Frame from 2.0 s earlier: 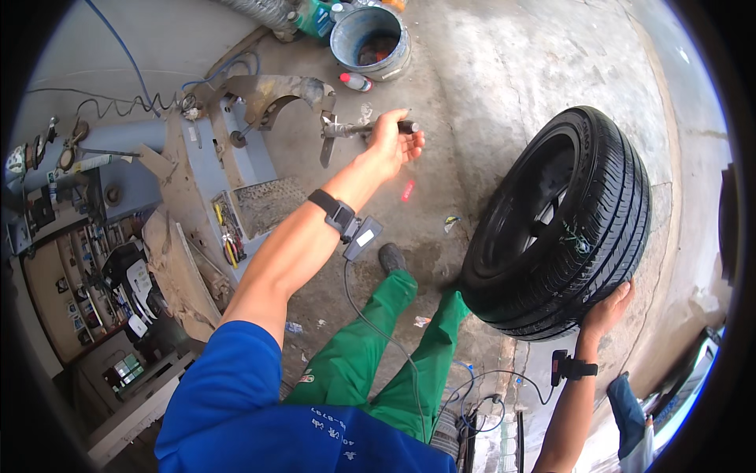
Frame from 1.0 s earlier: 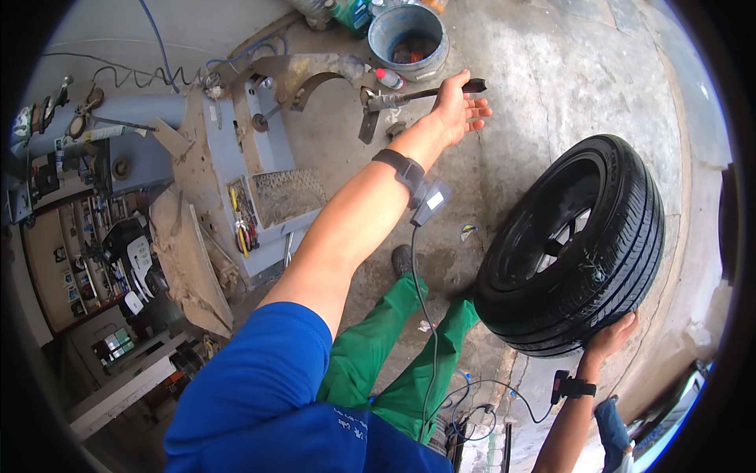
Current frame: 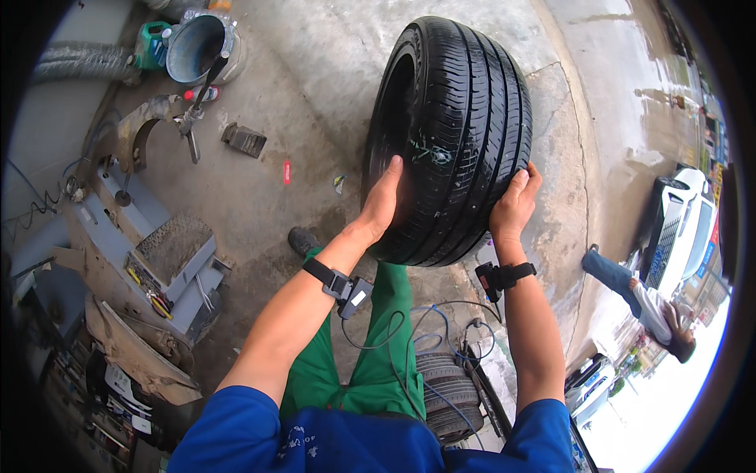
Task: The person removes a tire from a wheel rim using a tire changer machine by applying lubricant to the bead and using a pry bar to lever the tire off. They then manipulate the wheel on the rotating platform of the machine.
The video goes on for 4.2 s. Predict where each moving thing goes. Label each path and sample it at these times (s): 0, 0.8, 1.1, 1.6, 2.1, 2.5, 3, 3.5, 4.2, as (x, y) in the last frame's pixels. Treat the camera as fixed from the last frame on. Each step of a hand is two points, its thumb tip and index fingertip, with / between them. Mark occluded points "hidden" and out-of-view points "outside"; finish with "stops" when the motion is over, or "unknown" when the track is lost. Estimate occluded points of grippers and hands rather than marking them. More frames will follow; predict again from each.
black tire on alloy wheel: (449, 142) (432, 163) (376, 196) (293, 246) (261, 268) (248, 272) (263, 272) (295, 286) (266, 325)
left hand: (392, 157)/(413, 160) (417, 243)/(431, 227) (436, 230)/(437, 217) (324, 242)/(321, 237) (263, 281)/(261, 262) (264, 316)/(276, 286) (239, 304)/(250, 282) (271, 306)/(274, 270) (261, 373)/(247, 335)
right hand: (525, 170)/(529, 161) (510, 183)/(509, 151) (432, 172)/(419, 138) (240, 233)/(242, 195) (216, 265)/(220, 222) (210, 241)/(233, 200) (239, 222)/(279, 190) (343, 272)/(361, 259) (310, 353)/(323, 341)

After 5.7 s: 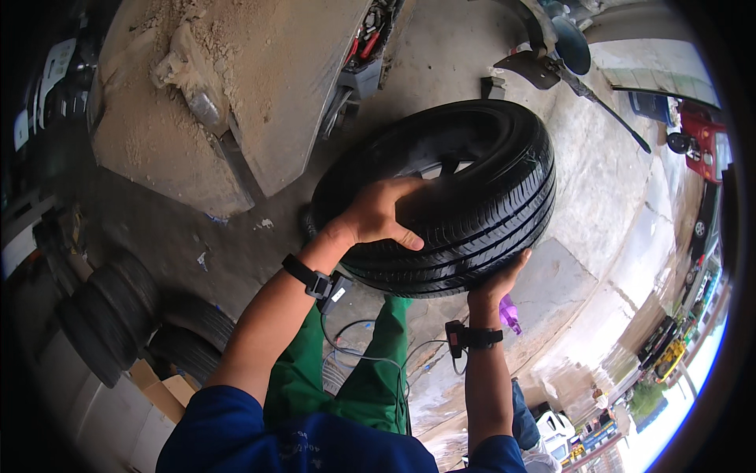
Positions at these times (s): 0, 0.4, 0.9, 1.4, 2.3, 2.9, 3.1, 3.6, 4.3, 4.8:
black tire on alloy wheel: (435, 199) (426, 170) (445, 136) (493, 129) (492, 122) (479, 118) (475, 114) (471, 111) (444, 109) (446, 108)
bead breaker arm with blade and black handle: (558, 69) (558, 69) (558, 69) (558, 69) (524, 62) (524, 61) (525, 57) (519, 57) (517, 64) (517, 66)
left hand: (414, 253)/(427, 185) (363, 263)/(357, 204) (381, 188)/(361, 148) (468, 149)/(473, 111) (468, 138)/(473, 98) (458, 156)/(470, 111) (458, 159)/(469, 113) (466, 159)/(475, 113) (482, 172)/(488, 127) (483, 173)/(490, 129)
right hand: (527, 254)/(508, 237) (492, 211)/(478, 224) (484, 114)/(486, 146) (505, 118)/(500, 127) (626, 81)/(611, 82) (638, 64)/(621, 66) (634, 58)/(617, 64) (629, 60)/(617, 68) (633, 69)/(628, 81) (637, 75)/(630, 86)

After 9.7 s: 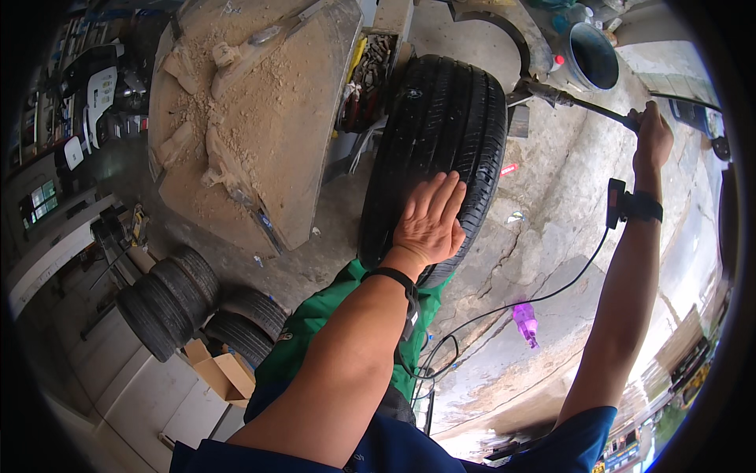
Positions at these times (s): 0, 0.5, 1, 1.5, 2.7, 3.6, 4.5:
black tire on alloy wheel: (435, 168) (435, 168) (436, 168) (432, 165) (466, 180) (468, 183) hidden
bead breaker arm with blade and black handle: (533, 88) (532, 88) (532, 88) (529, 88) (599, 135) (598, 133) (590, 129)
left hand: (454, 223)/(460, 182) (454, 223)/(459, 183) (454, 223)/(460, 183) (460, 223)/(467, 185) (438, 212)/(446, 176) (440, 212)/(450, 175) unknown
right hand: (648, 100)/(636, 111) (648, 99)/(636, 111) (648, 99)/(637, 110) (651, 102)/(643, 113) (638, 104)/(621, 109) (638, 95)/(623, 95) (641, 93)/(624, 89)

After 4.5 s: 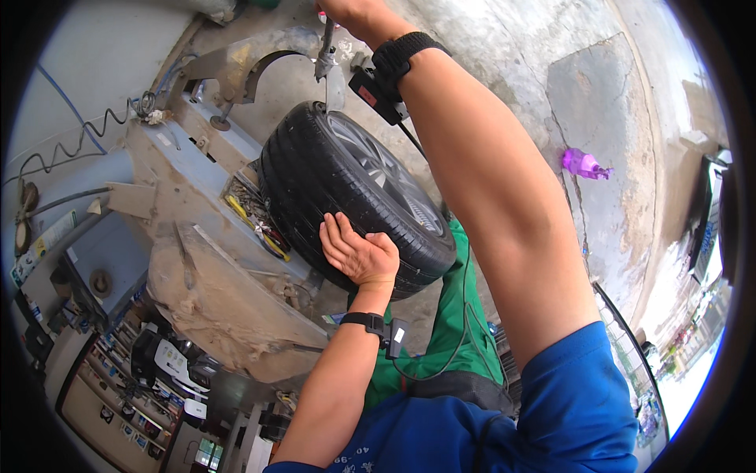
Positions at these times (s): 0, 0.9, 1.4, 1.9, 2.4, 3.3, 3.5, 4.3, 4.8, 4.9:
black tire on alloy wheel: hidden (360, 197) (354, 203) (346, 206) (344, 207) (343, 210) (343, 211) (331, 226) stops
bead breaker arm with blade and black handle: (326, 65) (333, 62) (319, 77) (302, 91) (282, 123) (282, 123) (282, 123) (288, 131) (299, 112) (297, 107)
right hand: outside outside outside/(298, 14) outside/(308, 10) outside outside outside (285, 83)/(296, 79) (321, 43)/(335, 48) (319, 26)/(335, 29)

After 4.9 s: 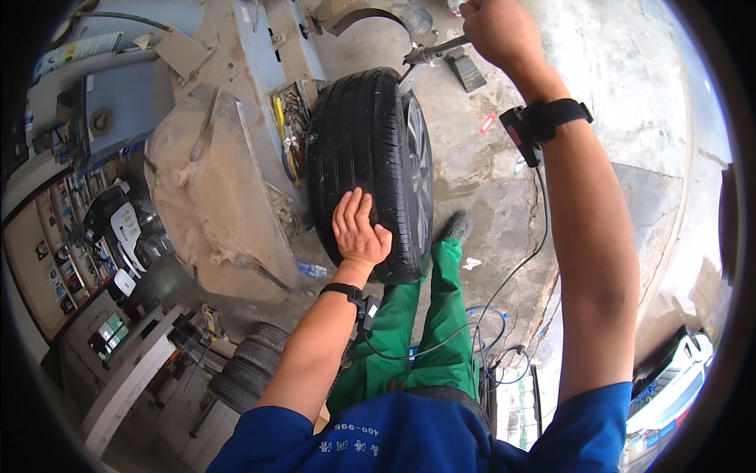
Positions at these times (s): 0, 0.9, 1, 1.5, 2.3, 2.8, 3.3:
black tire on alloy wheel: (369, 175) (387, 164) (391, 167) (402, 162) (395, 164) (385, 204) (390, 223)
bead breaker arm with blade and black handle: (417, 57) (456, 44) (463, 53) (467, 51) (475, 47) stops
left hand: (381, 222)/(368, 192) (386, 227)/(374, 199) (385, 227)/(372, 199) (380, 233)/(365, 204) (383, 233)/(367, 205) (422, 305)/(417, 289) (329, 249)/(332, 245)
right hand: (476, 8)/(485, 20) (583, 77)/(580, 89) (587, 68)/(583, 73) unknown

